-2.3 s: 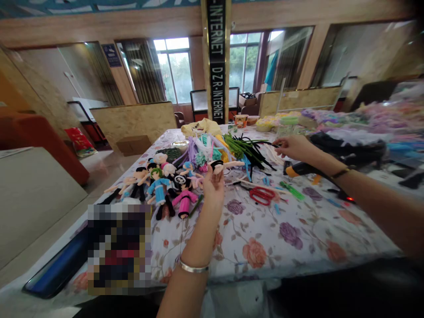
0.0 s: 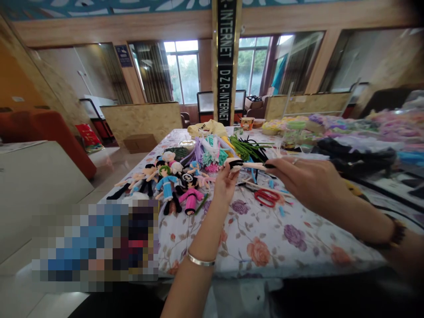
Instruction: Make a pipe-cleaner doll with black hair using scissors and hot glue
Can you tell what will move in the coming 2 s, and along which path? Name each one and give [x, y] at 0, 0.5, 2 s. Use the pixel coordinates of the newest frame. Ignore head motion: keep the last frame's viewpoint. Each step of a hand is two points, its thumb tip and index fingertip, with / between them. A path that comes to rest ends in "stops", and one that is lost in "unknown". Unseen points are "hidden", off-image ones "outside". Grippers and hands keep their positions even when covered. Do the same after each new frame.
peach pipe-cleaner doll with black hair: [240, 164] [247, 166] [265, 174]
long black pipe cleaner: [351, 180] [291, 180] hidden
left hand: [227, 164]/[229, 163] [241, 165]/[241, 162] [261, 171]/[253, 164]
right hand: [267, 170]/[266, 170] [258, 173]/[258, 180] [258, 183]/[253, 164]

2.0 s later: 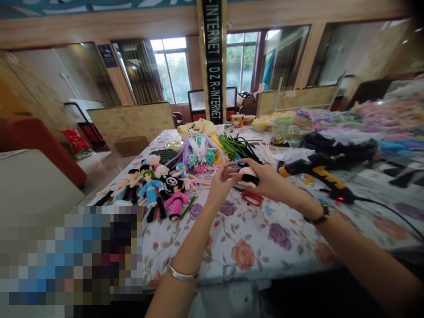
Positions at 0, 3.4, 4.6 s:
peach pipe-cleaner doll with black hair: [247, 175] [253, 184] [253, 184]
left hand: [241, 173]/[236, 165] [231, 168]/[229, 177] [228, 171]/[228, 173]
right hand: [242, 184]/[236, 165] [241, 180]/[238, 193] [244, 182]/[243, 189]

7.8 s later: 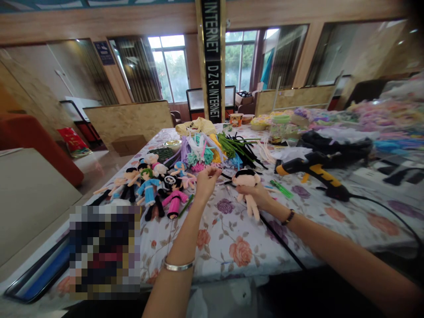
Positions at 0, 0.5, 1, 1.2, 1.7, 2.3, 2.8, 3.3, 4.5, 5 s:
left hand: [221, 170]/[221, 174] [218, 173]/[216, 175] [226, 172]/[226, 173] [229, 176]/[226, 172] [233, 179]/[230, 177] [223, 168]/[226, 174] [227, 171]/[226, 175] [229, 175]/[230, 177] [226, 176]/[227, 178] [223, 175]/[223, 179]

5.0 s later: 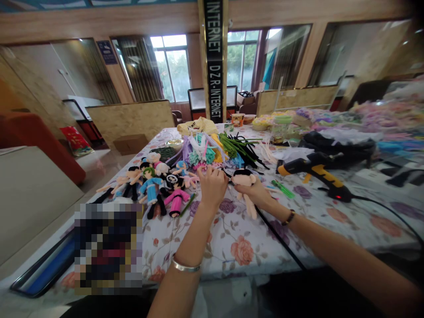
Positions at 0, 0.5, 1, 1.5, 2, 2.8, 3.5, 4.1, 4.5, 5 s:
peach pipe-cleaner doll with black hair: [245, 185] [246, 185] [245, 185] [244, 185] [244, 185] [249, 184] [246, 184] [246, 174] [241, 170] [235, 167]
long black pipe cleaner: [264, 220] [265, 219] [264, 220] [264, 219] [264, 219] [266, 219] [265, 218] [275, 219] [277, 217] [291, 165]
left hand: [225, 174]/[224, 179] [224, 173]/[229, 175] [225, 174]/[226, 178] [222, 174]/[224, 177] [217, 171]/[220, 174] [230, 171]/[223, 167] [231, 171]/[230, 172] [249, 184]/[242, 166] [242, 173]/[237, 162] [234, 169]/[228, 160]
right hand: [235, 187]/[236, 186] [236, 186]/[234, 183] [235, 186]/[235, 184] [234, 187]/[234, 184] [235, 187]/[234, 183] [240, 186]/[236, 184] [236, 187]/[236, 187] [239, 179]/[240, 175] [235, 181]/[235, 164] [252, 162]/[245, 148]

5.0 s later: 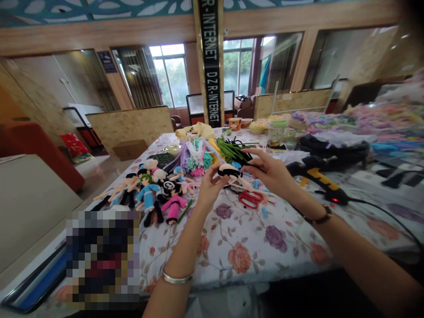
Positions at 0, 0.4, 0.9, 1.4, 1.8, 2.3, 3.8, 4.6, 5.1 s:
long black pipe cleaner: [285, 170] [287, 169] [304, 172] [290, 168] [286, 162] [287, 161] [286, 161] [292, 173] [300, 173]
right hand: [246, 168]/[240, 154] [245, 165]/[247, 181] [252, 167]/[246, 168] [249, 175]/[239, 172] [250, 178]/[240, 172] [249, 179]/[239, 173] [247, 175]/[236, 173] [242, 175]/[243, 175] [244, 175]/[246, 176]

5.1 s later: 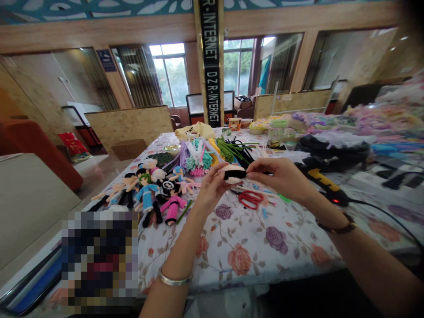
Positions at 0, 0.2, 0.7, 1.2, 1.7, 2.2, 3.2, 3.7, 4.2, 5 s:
long black pipe cleaner: [302, 174] [303, 172] [298, 174] [270, 181] [268, 179] [271, 181] [265, 181] [321, 207] [317, 206] [305, 193]
left hand: [224, 171]/[227, 164] [222, 170]/[224, 164] [220, 170]/[225, 165] [217, 176]/[221, 166] [219, 184]/[219, 167] [224, 183]/[223, 169] [222, 184]/[220, 169] [224, 186]/[220, 170] [228, 185]/[223, 173] [232, 186]/[228, 176]
right hand: [245, 176]/[247, 176] [248, 174]/[248, 176] [247, 178]/[246, 183] [248, 178]/[247, 181] [245, 183]/[246, 186] [249, 182]/[251, 186] [247, 184]/[244, 186] [249, 179]/[245, 181] [250, 175]/[244, 177] [249, 173]/[246, 179]

